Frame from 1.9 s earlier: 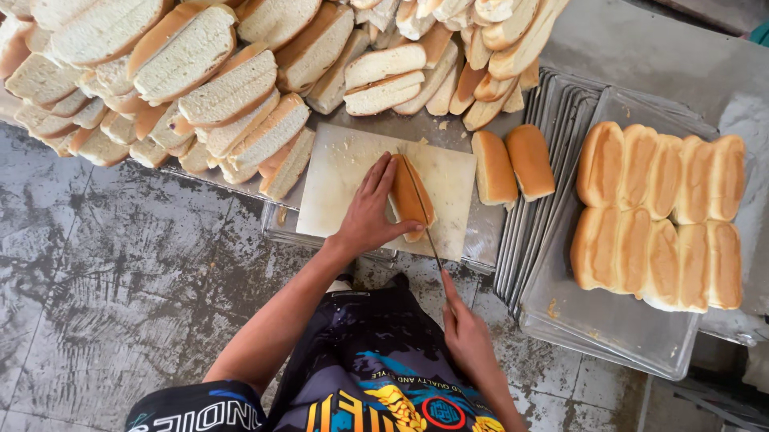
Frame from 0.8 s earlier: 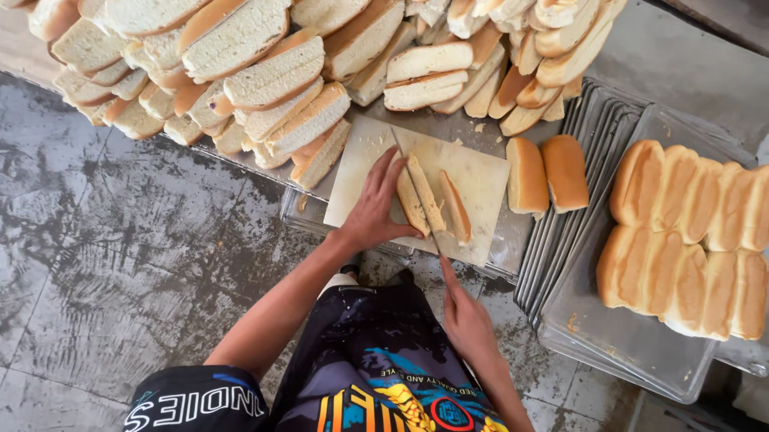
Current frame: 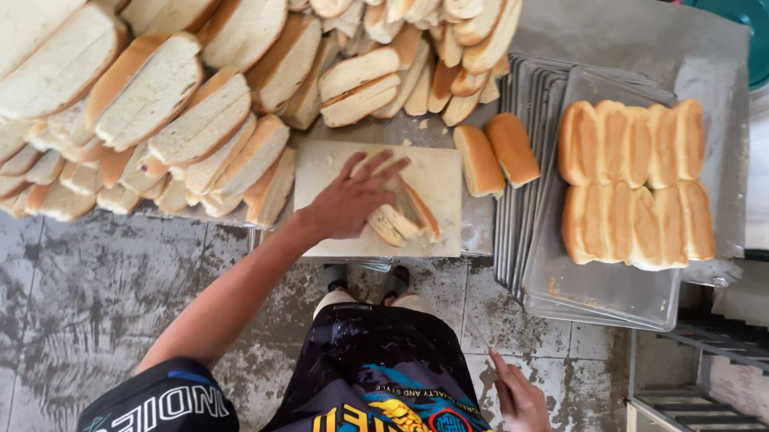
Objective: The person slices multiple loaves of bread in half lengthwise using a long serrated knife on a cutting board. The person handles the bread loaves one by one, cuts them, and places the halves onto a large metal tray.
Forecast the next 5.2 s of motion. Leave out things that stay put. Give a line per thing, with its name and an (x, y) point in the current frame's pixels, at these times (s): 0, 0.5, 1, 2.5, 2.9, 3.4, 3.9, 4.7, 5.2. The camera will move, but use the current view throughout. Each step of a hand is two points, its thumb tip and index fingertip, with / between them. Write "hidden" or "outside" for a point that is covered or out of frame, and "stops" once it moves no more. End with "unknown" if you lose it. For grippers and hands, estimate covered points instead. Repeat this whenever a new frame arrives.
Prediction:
long serrated knife: (483, 342) (600, 260) (639, 204) (426, 241) (428, 248) (436, 262) (363, 188) (449, 285) (597, 236)
golden bread bun: (399, 216) (541, 44) (521, 33) (521, 33) (521, 33) (521, 33) (521, 33) (521, 33) hidden
golden bread bun: (478, 161) (478, 161) (478, 161) (400, 206) (401, 204) (396, 208) (376, 216) (400, 209) outside
left hand: (365, 222)/(392, 203) (533, 75)/(515, 31) (457, 132)/(419, 126) (411, 225)/(375, 169) (416, 235)/(372, 165) (406, 238)/(367, 170) (386, 251)/(347, 189) (365, 206)/(392, 193) (530, 40)/outside
right hand: (494, 376)/(493, 345) (554, 341)/(583, 323) (580, 302)/(617, 278) (451, 307)/(449, 267) (452, 311)/(447, 271) (466, 332)/(462, 293) (405, 272)/(399, 232) (488, 352)/(485, 323) (549, 327)/(581, 304)

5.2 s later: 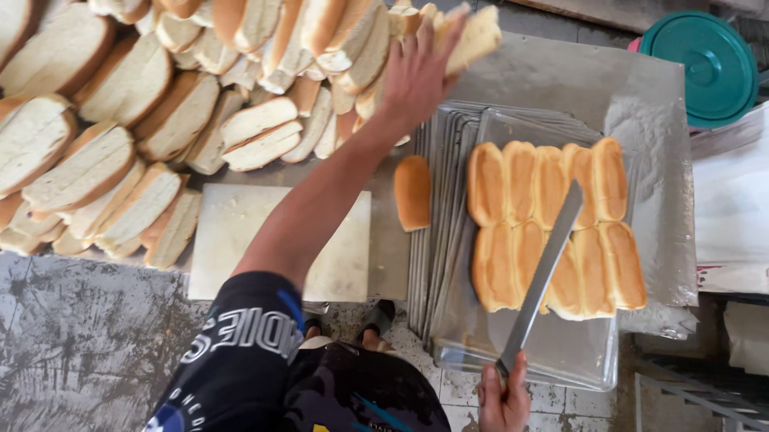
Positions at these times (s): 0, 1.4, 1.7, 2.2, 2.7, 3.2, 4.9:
long serrated knife: (542, 276) (351, 262) (325, 227) (340, 249) (355, 265) (307, 252) (598, 292)
golden bread bun: (469, 38) (415, 76) (415, 76) (415, 76) (415, 76) (415, 76) hidden
golden bread bun: (412, 192) (309, 243) (309, 242) (308, 243) (304, 241) (283, 256) (423, 18)
left hand: (453, 77)/(455, 17) (339, 266)/(301, 205) (337, 263)/(300, 205) (336, 260)/(296, 202) (335, 270)/(299, 201) (310, 286)/(269, 222) (427, 54)/outside
right hand: (490, 374)/(523, 351) (380, 359)/(381, 313) (359, 312)/(357, 273) (372, 337)/(368, 296) (392, 356)/(388, 315) (347, 340)/(342, 297) (520, 379)/(561, 363)

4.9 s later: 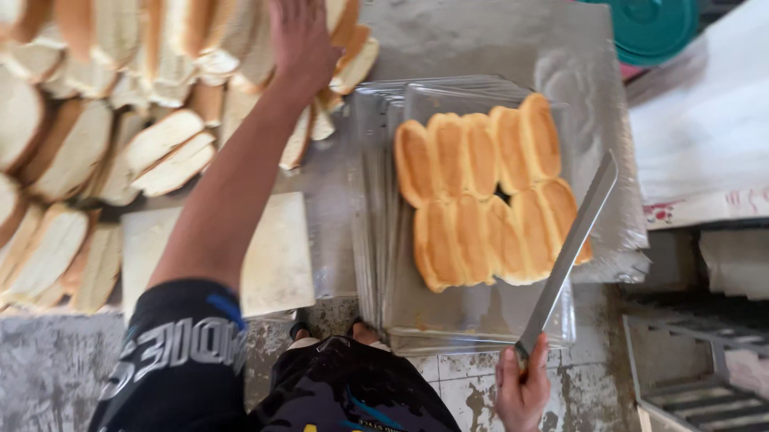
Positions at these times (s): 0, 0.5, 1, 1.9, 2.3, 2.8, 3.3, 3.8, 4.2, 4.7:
long serrated knife: (570, 252) (492, 180) (587, 74) (319, 189) (328, 291) (342, 302) (299, 277) (300, 300) (350, 236) (288, 259)
row of joined buns: (499, 236) (488, 241) (504, 165) (227, 273) (203, 282) (219, 280) (227, 278) (217, 283) hidden hidden
golden bread bun: hidden hidden hidden hidden hidden hidden hidden hidden (213, 273) (231, 272)
golden bread bun: hidden hidden hidden hidden hidden hidden hidden hidden (188, 291) (199, 277)
golden bread bun: hidden hidden hidden hidden hidden hidden hidden hidden (344, 198) (329, 207)
left hand: (355, 51)/outside (406, 300)/(438, 223) (457, 191)/(451, 187) (198, 294)/(190, 275) (279, 288)/(230, 242) (301, 283)/(258, 232) (284, 295)/(245, 240) (281, 298)/(239, 242) (286, 310)/(243, 242) (299, 301)/(246, 241)
right hand: (511, 353)/(547, 329) (568, 245)/(556, 190) (583, 175)/(578, 190) (347, 288)/(353, 259) (356, 372)/(355, 330) (366, 377)/(365, 337) (330, 370)/(330, 325) (321, 364)/(317, 323) (371, 329)/(371, 290) (331, 337)/(322, 294)

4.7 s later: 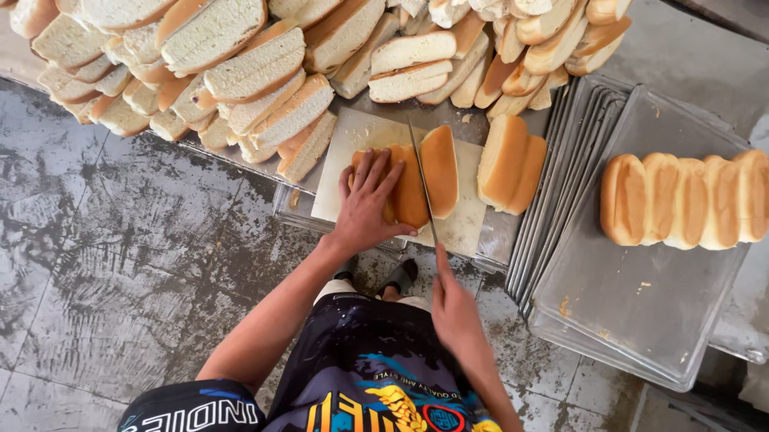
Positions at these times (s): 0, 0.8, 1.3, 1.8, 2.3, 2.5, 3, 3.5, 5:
long serrated knife: (424, 192) (411, 235) (416, 237) (421, 205) (399, 159) (409, 193) (420, 240) (428, 250) (489, 255)
golden bread bun: (370, 180) (384, 191) (387, 195) (393, 191) (395, 187) (397, 185) (399, 193) (398, 192) (420, 205)
left hand: (417, 235)/(399, 157) (393, 216)/(376, 154) (402, 215)/(376, 158) (387, 212)/(384, 170) (408, 228)/(380, 160) (409, 226)/(380, 159) (410, 229)/(396, 154) (399, 231)/(380, 151) (392, 204)/(419, 185)
right hand: (434, 280)/(442, 239) (416, 322)/(426, 281) (424, 322)/(432, 284) (436, 298)/(444, 261) (417, 256)/(424, 216) (424, 287)/(430, 247) (424, 303)/(430, 263) (442, 337)/(447, 298) (497, 346)/(509, 324)

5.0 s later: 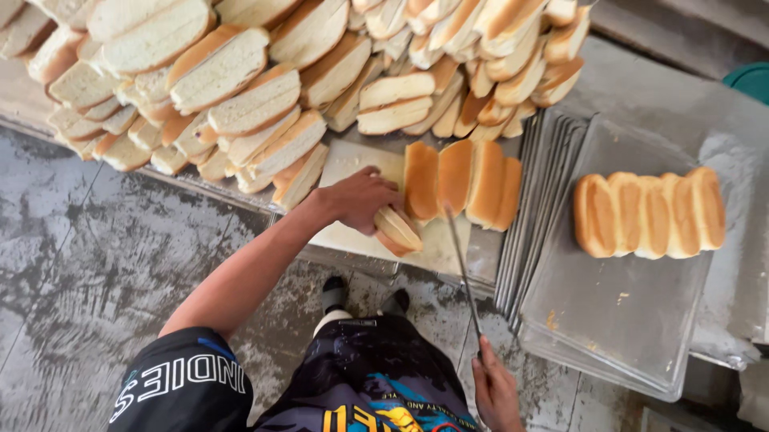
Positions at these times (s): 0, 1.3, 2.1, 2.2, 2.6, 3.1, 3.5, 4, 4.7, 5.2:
long serrated knife: (464, 276) (417, 234) (393, 226) (385, 207) (413, 271) (369, 216) (379, 220) (459, 277) (520, 289) (464, 222)
golden bread bun: (421, 181) (382, 208) (381, 211) (381, 209) (386, 211) (376, 217) (386, 212) (421, 203) hidden hidden
golden bread bun: (454, 176) (454, 176) (454, 176) (454, 176) (454, 176) (454, 176) (454, 176) (454, 176) (445, 172) (360, 194)
left hand: (369, 228)/(394, 210) (388, 214)/(355, 187) (394, 248)/(367, 175) (393, 248)/(370, 174) (380, 253)/(358, 182) (371, 258)/(350, 185) (373, 255)/(384, 194) (396, 210)/(412, 175) (455, 144)/(425, 128) (360, 195)/(325, 171)
right hand: (477, 366)/(486, 342) (433, 335)/(442, 297) (407, 302)/(410, 263) (405, 294)/(407, 255) (427, 361)/(434, 323) (392, 309)/(394, 268) (397, 304)/(399, 266) (466, 364)/(478, 341) (511, 336)/(535, 310) (464, 318)/(480, 284)

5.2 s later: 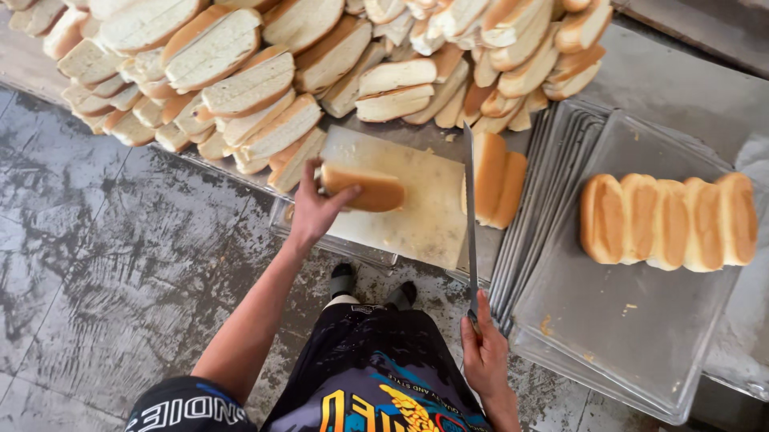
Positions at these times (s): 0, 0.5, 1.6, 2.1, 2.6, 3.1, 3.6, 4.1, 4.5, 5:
long serrated knife: (471, 222) (428, 232) (411, 217) (404, 241) (394, 254) (411, 276) (531, 302) (570, 289) (552, 252) (431, 230)
golden bread bun: (362, 188) (398, 209) (402, 205) (388, 211) (388, 226) (396, 216) (463, 173) hidden hidden hidden
golden bread bun: (487, 175) (487, 175) (487, 175) (487, 175) (487, 175) (487, 175) (487, 175) (487, 175) (474, 172) (400, 195)
left hand: (360, 190)/(329, 164) (397, 237)/(372, 230) (406, 246)/(404, 174) (385, 249)/(370, 179) (384, 256)/(389, 193) (378, 242)/(403, 195) (432, 189)/(454, 142) unknown
right hand: (464, 321)/(483, 288) (427, 334)/(442, 298) (413, 301)/(422, 266) (410, 342)/(422, 304) (398, 329)/(406, 289) (422, 363)/(430, 329) (493, 363)/(521, 349) (508, 361)/(543, 348) (495, 339)/(524, 317) (432, 332)/(448, 294)

